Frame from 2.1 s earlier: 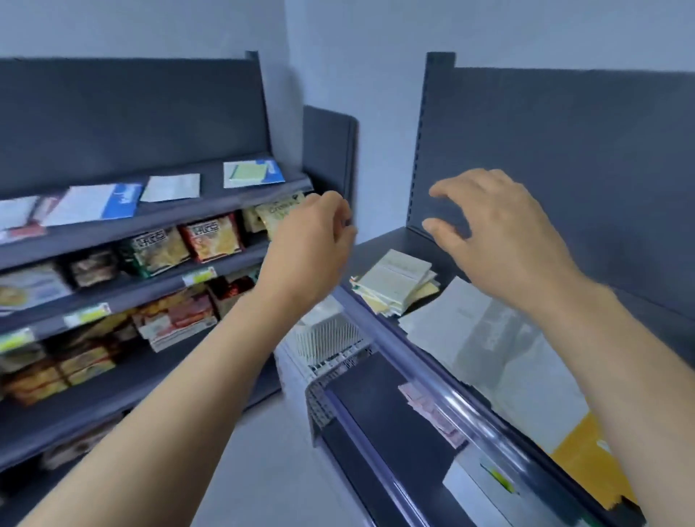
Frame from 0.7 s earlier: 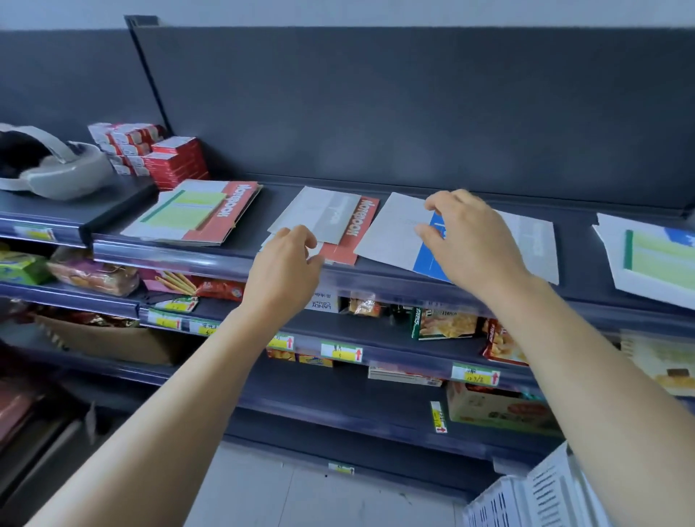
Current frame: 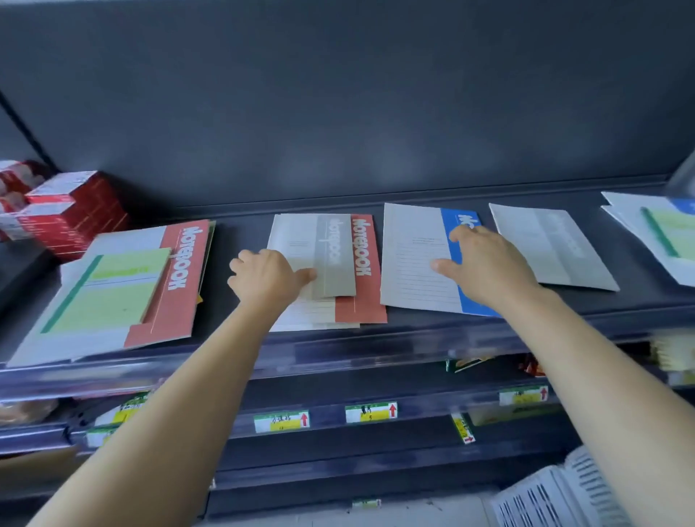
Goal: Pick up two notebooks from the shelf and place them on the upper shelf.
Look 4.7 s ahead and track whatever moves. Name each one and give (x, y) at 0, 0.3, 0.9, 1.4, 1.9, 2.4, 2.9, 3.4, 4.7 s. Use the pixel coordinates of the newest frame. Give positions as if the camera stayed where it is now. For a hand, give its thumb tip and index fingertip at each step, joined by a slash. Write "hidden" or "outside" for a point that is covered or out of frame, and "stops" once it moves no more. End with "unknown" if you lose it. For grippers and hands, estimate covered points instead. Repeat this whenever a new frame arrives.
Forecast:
grey and white notebook: (315, 255) (315, 255) (316, 249) (373, 198) (597, 228) outside hidden hidden hidden
blue and white notebook: (432, 256) (432, 256) (430, 248) (499, 185) outside hidden hidden hidden hidden
left hand: (315, 267)/(266, 266) (318, 268)/(275, 271) (279, 259)/(268, 250) (318, 215)/(318, 219) (509, 233)/(502, 234) outside unknown
right hand: (433, 260)/(456, 242) (423, 285)/(473, 252) (479, 262)/(485, 247) (599, 215)/(586, 189) outside unknown

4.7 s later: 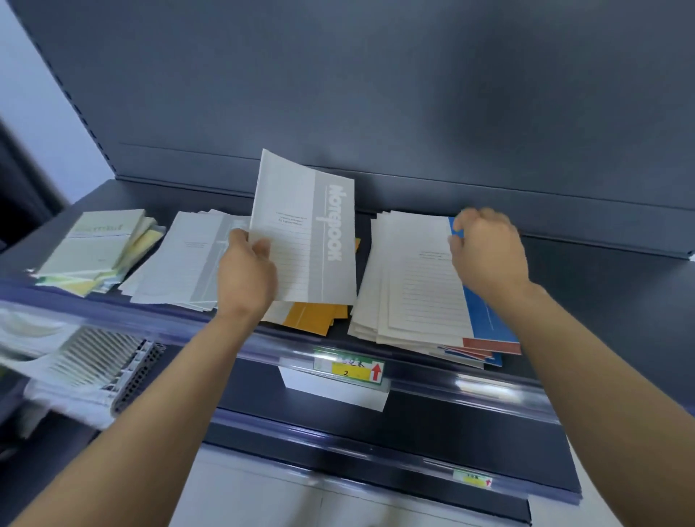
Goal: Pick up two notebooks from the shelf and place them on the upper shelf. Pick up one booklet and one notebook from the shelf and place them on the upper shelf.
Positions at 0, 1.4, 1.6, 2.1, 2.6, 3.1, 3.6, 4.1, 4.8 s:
grey and white notebook: (304, 234) outside outside hidden hidden hidden hidden hidden hidden
left hand: (255, 239)/(249, 238) outside outside outside outside unknown
right hand: (460, 234)/(465, 227) outside outside outside outside unknown

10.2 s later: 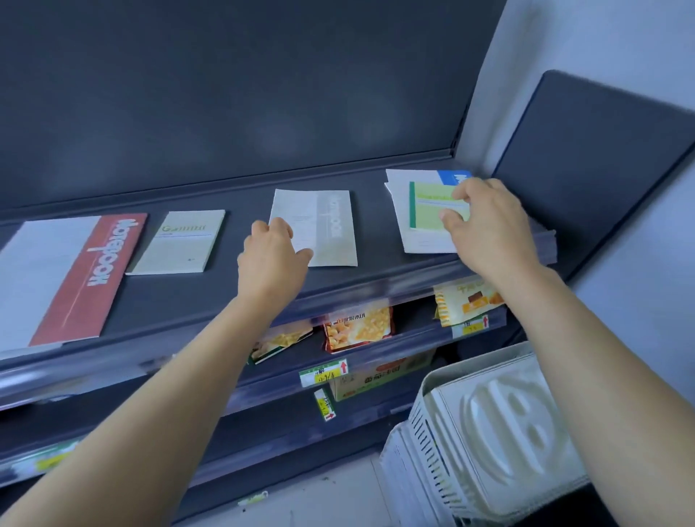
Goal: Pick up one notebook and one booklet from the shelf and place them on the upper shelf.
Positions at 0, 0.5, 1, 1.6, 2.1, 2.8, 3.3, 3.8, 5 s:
grey and white notebook: (316, 226) (316, 226) (326, 218) (347, 166) (549, 272) outside outside hidden hidden
green Gambit booklet: (437, 206) (437, 206) (436, 206) (456, 178) outside outside outside outside outside
left hand: (305, 246)/(285, 233) (325, 240)/(275, 239) (292, 225)/(279, 214) (301, 172)/(300, 169) (483, 249)/(481, 243) outside outside unknown
right hand: (448, 205)/(457, 191) (427, 212)/(454, 199) (425, 214)/(464, 198) (484, 180)/(487, 168) outside unknown

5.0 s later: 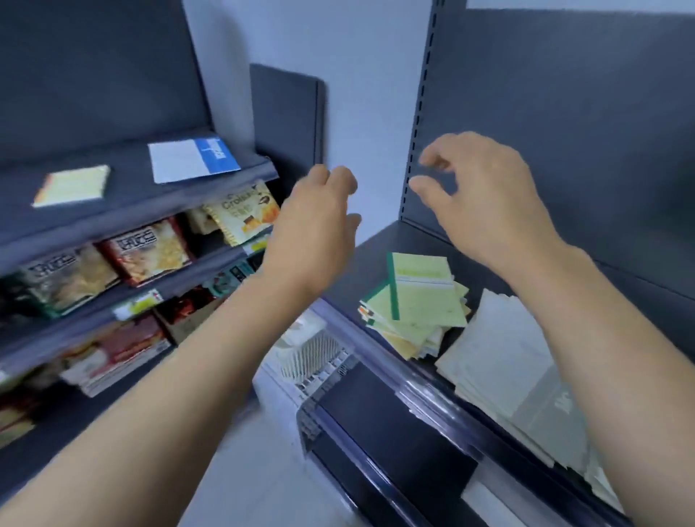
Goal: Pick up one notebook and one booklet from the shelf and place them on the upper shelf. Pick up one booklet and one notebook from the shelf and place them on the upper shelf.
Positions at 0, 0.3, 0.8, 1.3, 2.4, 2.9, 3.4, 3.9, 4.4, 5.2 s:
green Gambit booklet: hidden hidden outside outside outside outside outside outside outside (397, 233)
red and white notebook: outside outside outside outside outside outside outside outside (149, 180) (551, 283)
left hand: (353, 211)/(349, 186) (102, 149)/(97, 128) outside outside outside outside outside outside outside (379, 204)/(372, 208)
right hand: (415, 169)/(419, 154) (177, 126)/(184, 112) outside outside outside outside outside outside (88, 179)/(96, 175) (630, 332)/(643, 325)

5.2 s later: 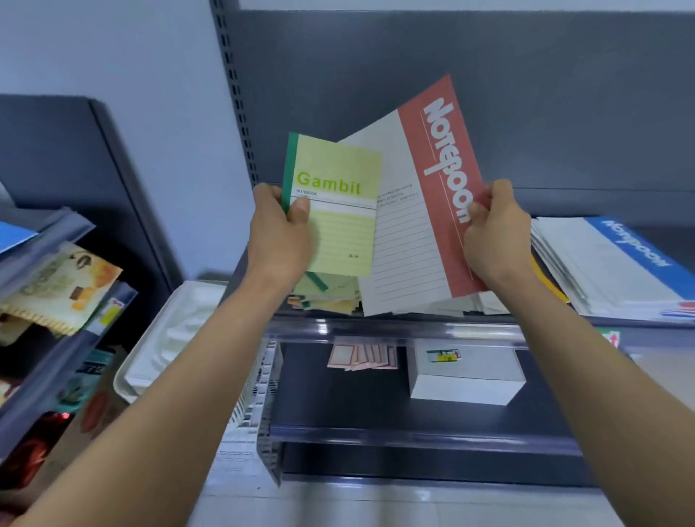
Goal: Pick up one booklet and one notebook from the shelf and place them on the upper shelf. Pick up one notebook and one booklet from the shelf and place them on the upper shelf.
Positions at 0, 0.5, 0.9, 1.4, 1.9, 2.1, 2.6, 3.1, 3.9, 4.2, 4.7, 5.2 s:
green Gambit booklet: (331, 205) (407, 172) (483, 179) (594, 203) (578, 212) (513, 212) (343, 238) (331, 260) hidden hidden hidden hidden
red and white notebook: (418, 204) (483, 192) (545, 197) (609, 242) (582, 268) (582, 268) (582, 268) hidden hidden hidden hidden hidden
left hand: (296, 192)/(290, 197) (377, 160)/(373, 164) (455, 166)/(452, 168) (564, 190)/(557, 191) (547, 199)/(539, 200) (485, 199)/(473, 202) (325, 227)/(313, 229) (298, 234)/(282, 229) outside unknown
right hand: (479, 205)/(480, 199) (542, 187)/(543, 186) (616, 195)/(615, 189) (694, 229)/(694, 224) (653, 215)/(648, 214) (583, 178)/(574, 178) (411, 160)/(406, 154) (340, 147)/(335, 141) outside outside unknown

